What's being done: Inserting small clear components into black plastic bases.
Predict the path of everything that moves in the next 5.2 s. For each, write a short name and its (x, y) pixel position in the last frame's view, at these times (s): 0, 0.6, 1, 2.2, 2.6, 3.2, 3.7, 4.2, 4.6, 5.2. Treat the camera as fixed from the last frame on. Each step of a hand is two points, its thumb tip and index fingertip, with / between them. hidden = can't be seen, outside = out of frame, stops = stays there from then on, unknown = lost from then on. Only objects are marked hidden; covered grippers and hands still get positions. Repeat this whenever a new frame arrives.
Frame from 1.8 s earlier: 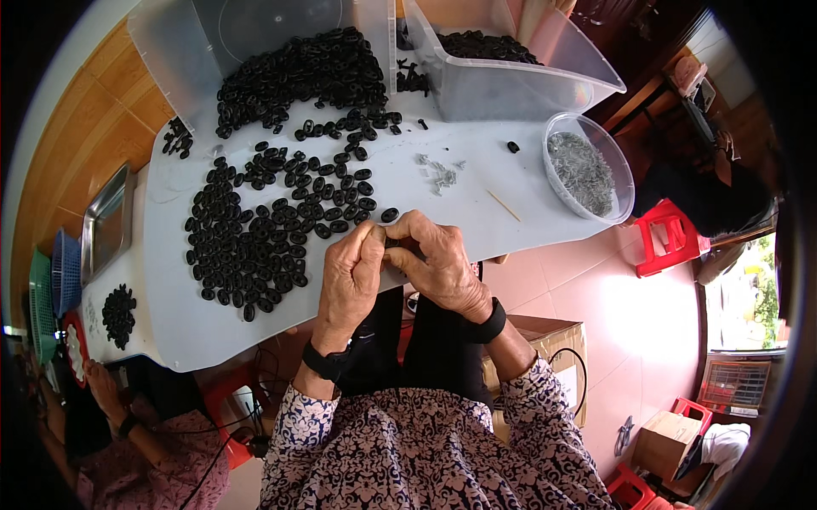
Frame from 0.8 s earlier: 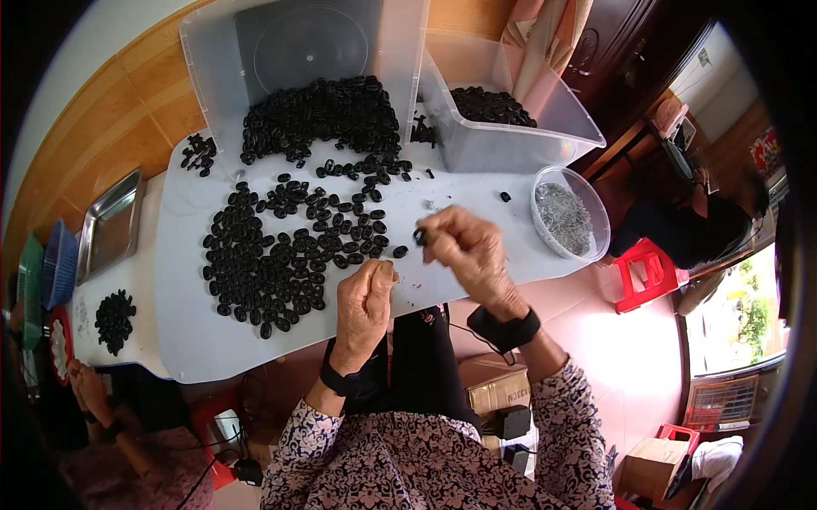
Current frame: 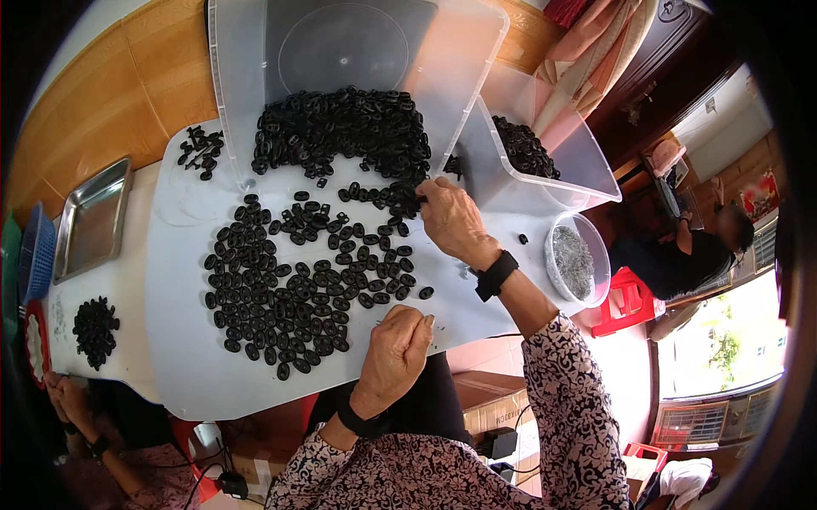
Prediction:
small black plastic insert: hidden (393, 223) hidden hidden (416, 297) (414, 311) (417, 314) (412, 310) (430, 316) (433, 313)
left hand: (430, 319)/(416, 335) (435, 323)/(422, 337) (433, 323)/(421, 338) (410, 307)/(413, 308) (415, 302)/(417, 310) (412, 312)/(415, 316) (412, 317)/(413, 320) (411, 312)/(415, 315) (428, 318)/(429, 320) (431, 316)/(429, 322)
right hand: (435, 202)/(426, 189) (393, 227)/(379, 213) (400, 221)/(391, 214) (408, 268)/(409, 267) (422, 296)/(420, 297) (486, 255)/(484, 252) (453, 254)/(460, 253) (441, 299)/(434, 293) (443, 305)/(441, 299) (446, 303)/(444, 292)

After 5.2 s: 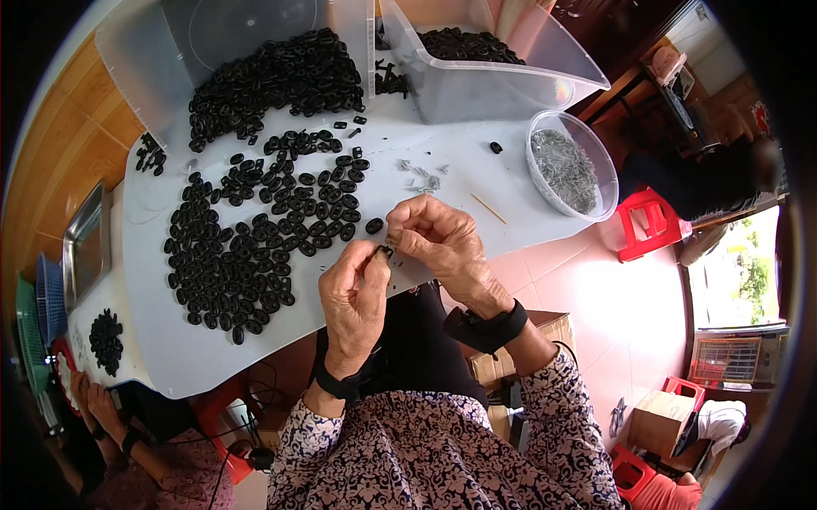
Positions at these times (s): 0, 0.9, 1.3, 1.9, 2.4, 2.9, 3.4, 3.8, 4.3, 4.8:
small black plastic insert: (384, 250) (384, 249) (382, 246) (406, 229) (400, 228) (396, 235) (387, 242) stops
left hand: (381, 255)/(383, 261) (383, 255)/(387, 258) (384, 252)/(388, 253) (369, 241)/(366, 218) (379, 245)/(372, 231) (387, 246)/(385, 231) (367, 236)/(368, 222) (370, 231)/(367, 217) (373, 233)/(370, 221) (378, 229)/(377, 240)
right hand: (396, 236)/(391, 223) (388, 236)/(391, 245) (387, 239)/(388, 246) (410, 223)/(401, 223) (404, 223)/(398, 224) (406, 226)/(402, 225) (394, 240)/(390, 231) (391, 244)/(385, 233) (394, 242)/(392, 225) (394, 240)/(391, 217)

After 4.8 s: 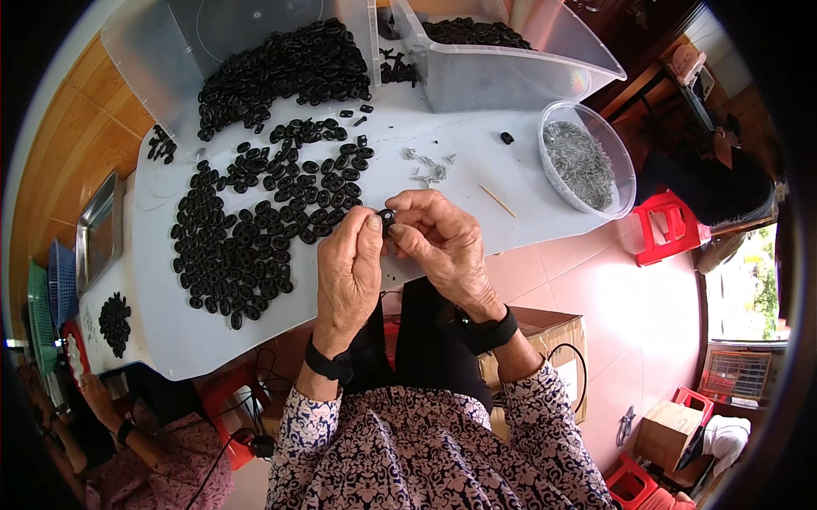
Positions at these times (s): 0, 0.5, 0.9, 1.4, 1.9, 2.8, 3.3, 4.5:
black oval plastic base: (386, 218) (384, 226) (390, 236) (390, 239) (392, 240) (392, 237) (506, 4) hidden
left hand: (377, 218)/(378, 230) (374, 216)/(374, 236) (379, 221)/(375, 243) (378, 223)/(374, 249) (382, 223)/(378, 250) (380, 222)/(377, 247) (371, 238)/(378, 267) (340, 229)/(350, 234)
right hand: (395, 230)/(393, 206) (384, 245)/(384, 213) (376, 264)/(386, 225) (379, 258)/(388, 227) (380, 257)/(390, 228) (387, 248)/(390, 231) (508, 20)/(505, 15) (354, 219)/(355, 219)

